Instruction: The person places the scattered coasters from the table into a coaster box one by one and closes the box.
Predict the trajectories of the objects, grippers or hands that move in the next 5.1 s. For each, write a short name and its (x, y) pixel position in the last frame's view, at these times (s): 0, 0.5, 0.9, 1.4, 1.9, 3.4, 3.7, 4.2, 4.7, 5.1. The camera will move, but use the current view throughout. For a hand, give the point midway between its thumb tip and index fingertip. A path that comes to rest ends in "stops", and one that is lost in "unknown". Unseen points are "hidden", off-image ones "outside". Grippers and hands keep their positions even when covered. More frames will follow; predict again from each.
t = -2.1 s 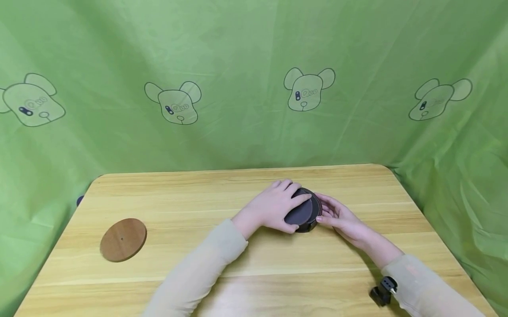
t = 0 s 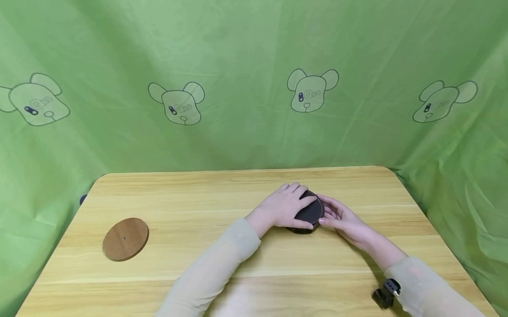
left hand: (326, 211) (315, 207) (300, 206) (275, 209) (248, 216) (184, 231) (172, 232) (159, 233) stops

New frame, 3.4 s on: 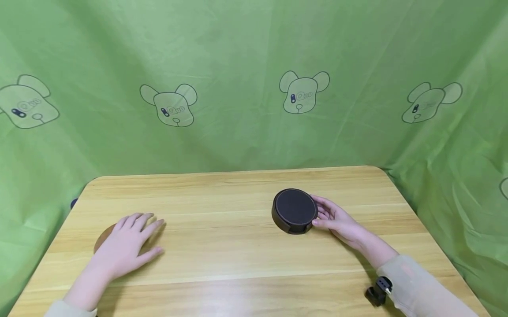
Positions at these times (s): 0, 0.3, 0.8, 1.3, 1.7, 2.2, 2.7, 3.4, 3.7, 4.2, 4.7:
round brown wooden lid: (117, 242) (117, 242) (119, 242) (119, 242) (121, 241) (135, 233) (159, 223) (194, 211) (209, 209) (230, 206) (250, 203)
left hand: (178, 233) (165, 235) (152, 236) (151, 236) (152, 236) (165, 228) (188, 220) (222, 211) (235, 208) (256, 207) (275, 205)

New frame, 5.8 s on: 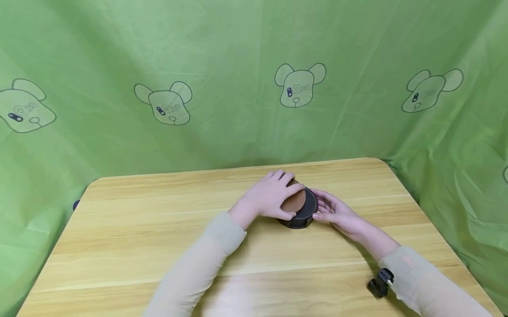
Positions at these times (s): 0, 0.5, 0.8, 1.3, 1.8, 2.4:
round brown wooden lid: (287, 195) (297, 199) stops
left hand: (310, 200) (321, 203) (323, 203) (325, 203) (319, 204) (302, 204)

